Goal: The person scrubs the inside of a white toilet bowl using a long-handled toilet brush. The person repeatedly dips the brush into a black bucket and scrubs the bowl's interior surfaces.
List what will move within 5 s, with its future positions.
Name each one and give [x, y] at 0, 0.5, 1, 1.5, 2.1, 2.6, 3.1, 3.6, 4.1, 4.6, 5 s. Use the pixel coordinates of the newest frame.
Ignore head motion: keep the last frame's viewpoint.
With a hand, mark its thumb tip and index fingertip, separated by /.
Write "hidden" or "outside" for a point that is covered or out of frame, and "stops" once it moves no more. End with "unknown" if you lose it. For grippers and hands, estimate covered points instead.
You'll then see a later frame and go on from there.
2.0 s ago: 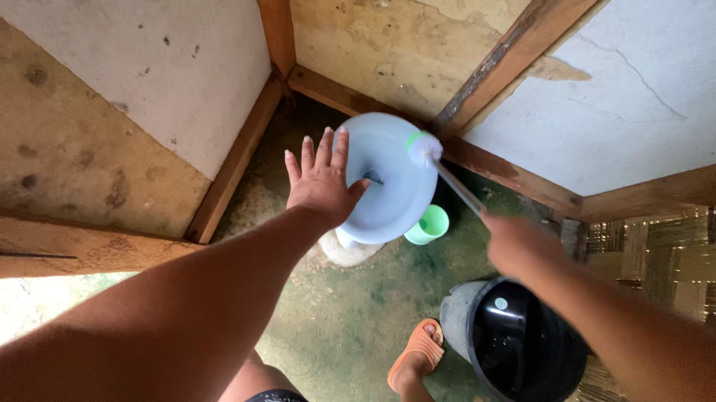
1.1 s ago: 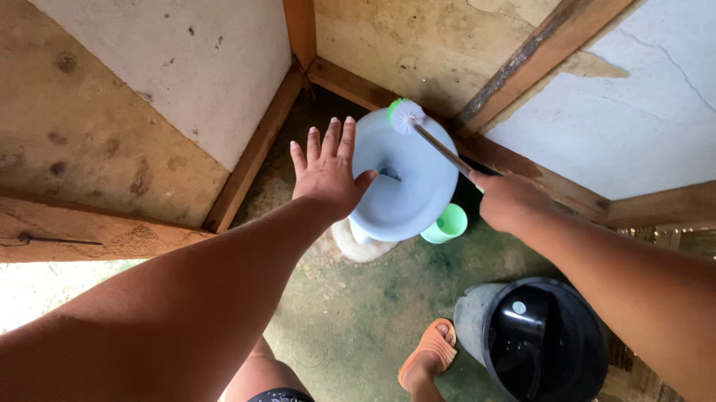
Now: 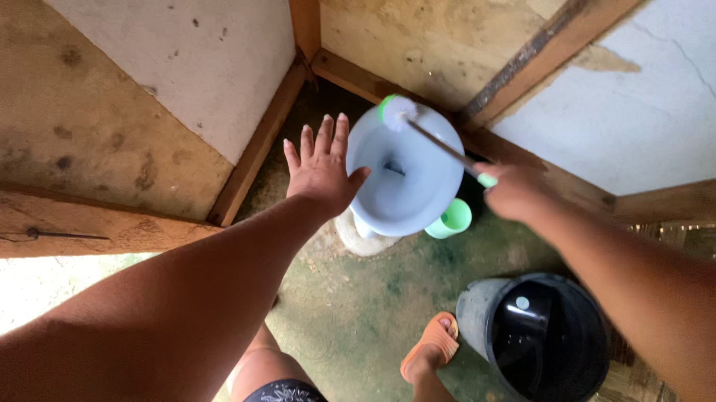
long-handled toilet brush with white and green bristles: [436, 142] [406, 180] [408, 170] [398, 201] [418, 167] [421, 157] [444, 179] [397, 216] [401, 204] [412, 189] [407, 212]
left hand: [369, 169]/[342, 115] [368, 170]/[343, 116] [363, 175]/[337, 119] [364, 174]/[338, 118] [363, 180]/[337, 124] [359, 182]/[331, 125] [353, 183]/[324, 127] [357, 183]/[329, 126] [359, 181]/[336, 121] [354, 184]/[332, 125] [355, 184]/[333, 126]
right hand: [489, 196]/[477, 169] [457, 237]/[443, 207] [445, 222]/[435, 190] [430, 256]/[425, 224] [430, 225]/[429, 198] [451, 208]/[442, 188] [485, 218]/[485, 203] [428, 271]/[426, 248] [420, 247]/[417, 228] [423, 229]/[425, 209] [421, 254]/[422, 234]

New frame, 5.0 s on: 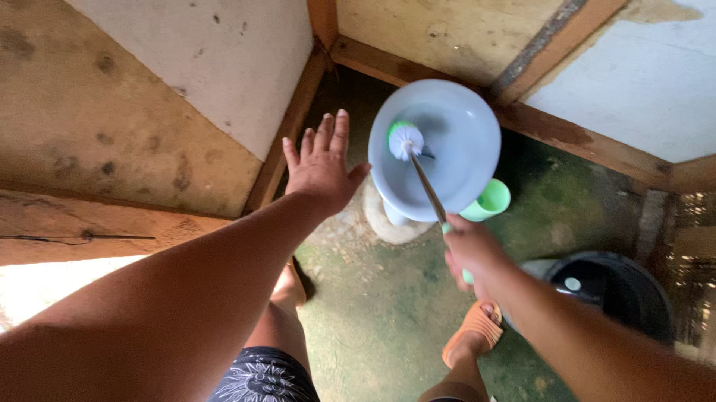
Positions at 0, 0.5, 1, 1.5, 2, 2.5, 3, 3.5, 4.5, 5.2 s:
long-handled toilet brush with white and green bristles: [430, 191] [443, 206] [464, 142] [455, 158] [464, 148] [472, 140] [475, 143] [458, 161] [456, 151] [478, 140]
left hand: [373, 166]/[345, 110] [373, 166]/[342, 111] [377, 160]/[346, 108] [375, 154]/[345, 105] [376, 155]/[349, 103] [376, 154]/[348, 103] [382, 151]/[355, 102] [383, 156]/[356, 106] [391, 157]/[364, 105] [387, 159]/[361, 110]
right hand: [447, 232]/[447, 212] [483, 266]/[477, 239] [505, 154]/[499, 151] [481, 180]/[479, 180] [491, 169]/[488, 173] [499, 150]/[502, 153] [506, 149]/[503, 153] [472, 174]/[475, 178] [475, 158]/[476, 161] [513, 151]/[513, 149]

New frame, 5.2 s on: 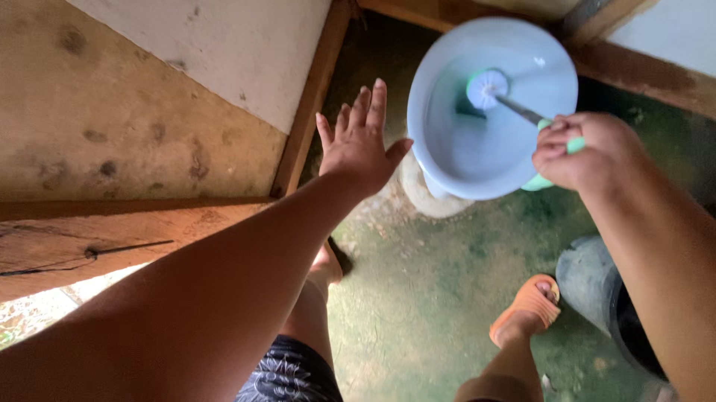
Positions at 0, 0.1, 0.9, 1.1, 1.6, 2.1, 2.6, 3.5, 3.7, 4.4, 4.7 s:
long-handled toilet brush with white and green bristles: [519, 109] [509, 116] [508, 118] [499, 120] [494, 115] [489, 119] [500, 118] [498, 86] [494, 71] [492, 83] [480, 95]
left hand: [410, 142]/[377, 82] [410, 143]/[377, 83] [412, 152]/[379, 93] [415, 149]/[382, 88] [404, 150]/[371, 92] [405, 151]/[370, 95] [408, 152]/[371, 93] [421, 149]/[373, 98] [419, 144]/[367, 96] [395, 140]/[335, 95] [393, 134]/[334, 89]
right hand: [562, 122]/[563, 120] [547, 123]/[548, 121] [538, 145]/[541, 151] [521, 131]/[526, 135] [520, 118]/[521, 122] [516, 145]/[515, 149] [549, 140]/[541, 133] [550, 67]/[536, 71] [552, 38]/[523, 49] [542, 52]/[514, 65] [515, 70]/[494, 81]

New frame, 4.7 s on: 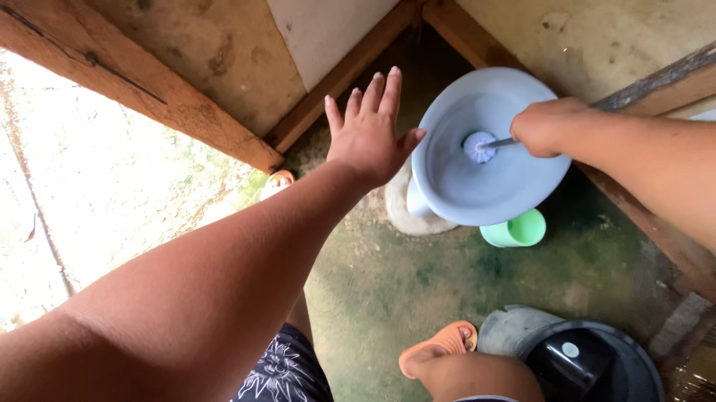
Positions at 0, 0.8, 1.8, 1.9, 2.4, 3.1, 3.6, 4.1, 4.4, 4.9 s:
long-handled toilet brush with white and green bristles: [500, 143] [521, 151] [515, 166] [518, 161] [518, 165] [496, 183] [502, 174] [505, 174] [515, 182] [512, 166]
left hand: [422, 131]/[391, 66] [421, 128]/[390, 63] [427, 127]/[399, 60] [430, 126]/[399, 57] [434, 126]/[404, 61] [447, 130]/[426, 61] [439, 135]/[417, 65] [433, 134]/[409, 63] [427, 136]/[406, 66] [426, 143]/[400, 73]
right hand: [538, 135]/[516, 137] [579, 160]/[559, 158] [570, 189]/[556, 182] [568, 183]/[552, 176] [583, 189]/[556, 180] [546, 228]/[548, 226] [548, 212]/[544, 208] [544, 210]/[542, 212] [586, 223]/[578, 223] [560, 189]/[561, 191]

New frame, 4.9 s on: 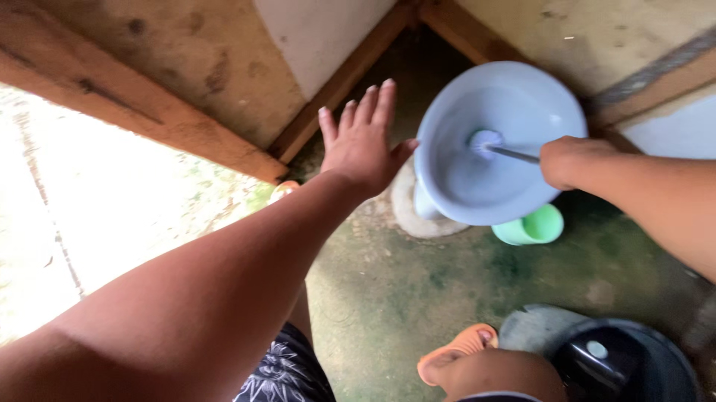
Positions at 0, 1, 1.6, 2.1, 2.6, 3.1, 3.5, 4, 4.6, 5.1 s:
long-handled toilet brush with white and green bristles: [512, 154] [488, 179] [470, 218] [458, 219] [456, 208] [469, 181] [447, 205] [430, 196] [454, 169] [473, 167]
left hand: [419, 141]/[386, 77] [440, 143]/[422, 75] [442, 151]/[425, 85] [437, 156]/[422, 89] [420, 151]/[409, 79] [416, 143]/[399, 68] [407, 146]/[393, 74] [411, 146]/[396, 74] [412, 149]/[401, 79] [413, 147]/[396, 81]
right hand: [563, 171]/[565, 173] [514, 227]/[510, 209] [486, 297]/[495, 260] [462, 309]/[474, 254] [470, 298]/[470, 246] [498, 231]/[491, 219] [463, 264]/[465, 233] [451, 269]/[461, 226] [464, 235]/[474, 200] [476, 230]/[487, 198]

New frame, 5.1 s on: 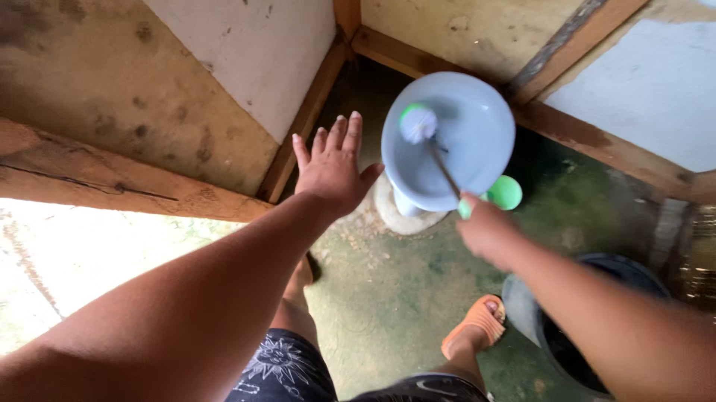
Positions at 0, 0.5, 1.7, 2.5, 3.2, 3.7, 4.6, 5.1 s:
long-handled toilet brush with white and green bristles: [442, 166] [440, 178] [466, 218] [451, 247] [517, 236] [476, 259] [438, 211] [453, 205]
left hand: [382, 166]/[353, 112] [384, 166]/[355, 113] [391, 170]/[363, 112] [392, 167]/[363, 105] [391, 165]/[367, 102] [385, 170]/[360, 106] [361, 179]/[321, 117] [357, 175]/[317, 111]
right hand: [459, 222]/[462, 191] [459, 231]/[455, 220] [513, 276]/[493, 239] [503, 305]/[484, 269] [595, 314]/[554, 271] [531, 325]/[507, 286] [456, 240]/[443, 239] [474, 222]/[476, 228]

